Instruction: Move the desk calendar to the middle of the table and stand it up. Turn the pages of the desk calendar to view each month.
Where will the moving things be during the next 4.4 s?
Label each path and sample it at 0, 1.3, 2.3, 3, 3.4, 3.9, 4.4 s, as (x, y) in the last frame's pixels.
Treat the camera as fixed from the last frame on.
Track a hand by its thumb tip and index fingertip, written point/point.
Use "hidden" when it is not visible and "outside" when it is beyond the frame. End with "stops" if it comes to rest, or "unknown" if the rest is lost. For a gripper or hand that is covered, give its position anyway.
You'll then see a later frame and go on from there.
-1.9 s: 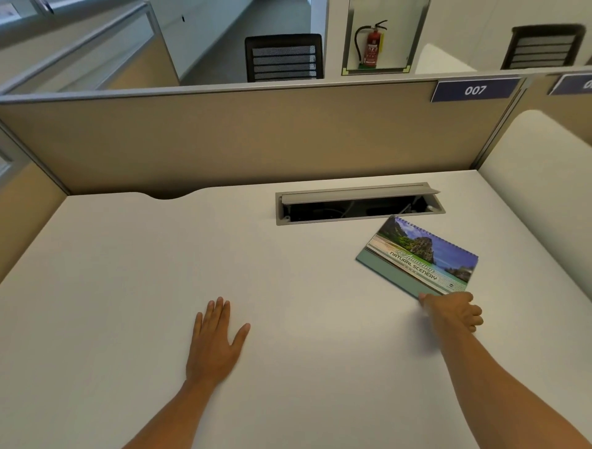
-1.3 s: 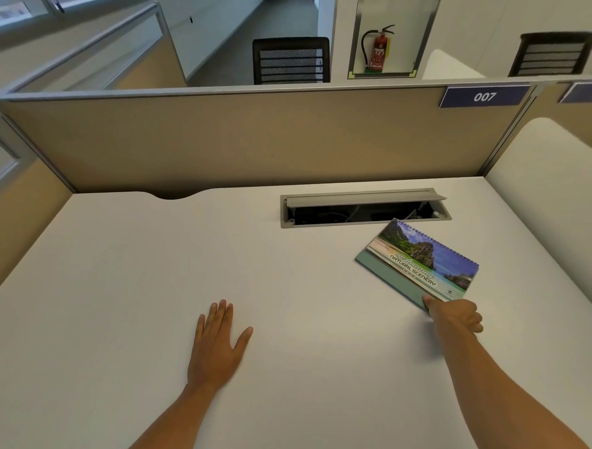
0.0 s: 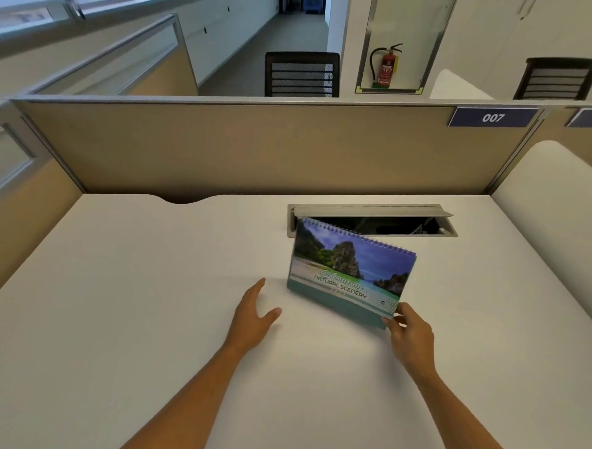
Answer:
spiral-bound desk calendar: (351, 271) (246, 227) (236, 224) (238, 225) (234, 223) (238, 225) (242, 229)
left hand: (279, 309)/(264, 280) (211, 264)/(199, 227) (207, 266)/(201, 262) (205, 267)/(199, 261) (208, 266)/(203, 257) stops
right hand: (387, 319)/(388, 310) (289, 245)/(289, 231) (283, 245)/(288, 235) (299, 206)/(285, 211) (265, 168)/(261, 159) (273, 229)/(280, 218) (289, 223)/(290, 227)

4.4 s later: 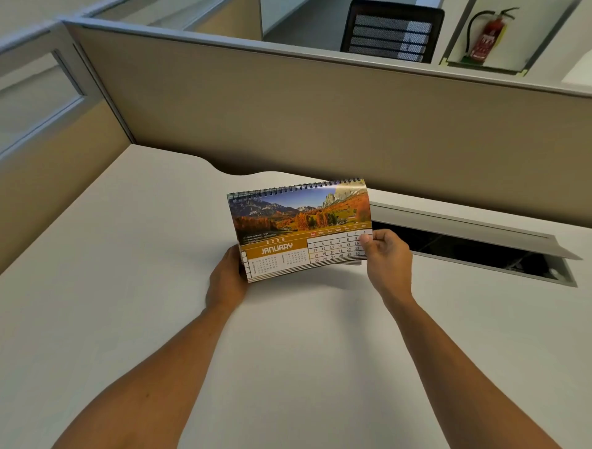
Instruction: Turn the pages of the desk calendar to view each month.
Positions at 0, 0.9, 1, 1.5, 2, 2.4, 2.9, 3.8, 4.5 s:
right hand: (364, 234)/(363, 237) (351, 195)/(356, 182) (346, 215)/(362, 201) (357, 229)/(365, 226) (388, 188)/(365, 210) (376, 164)/(337, 159) (351, 213)/(358, 203) (406, 165)/(355, 187) (352, 190)/(355, 184)

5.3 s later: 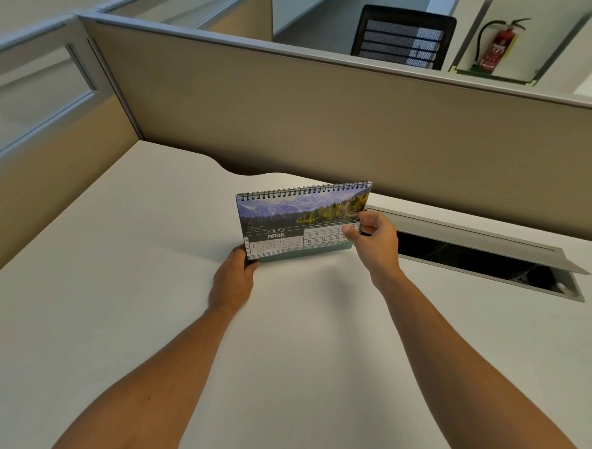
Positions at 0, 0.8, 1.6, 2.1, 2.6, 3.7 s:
right hand: (344, 225)/(360, 213) (358, 231)/(366, 229) (407, 167)/(357, 157) (349, 205)/(373, 191) (357, 227)/(368, 216) (358, 173)/(338, 170)

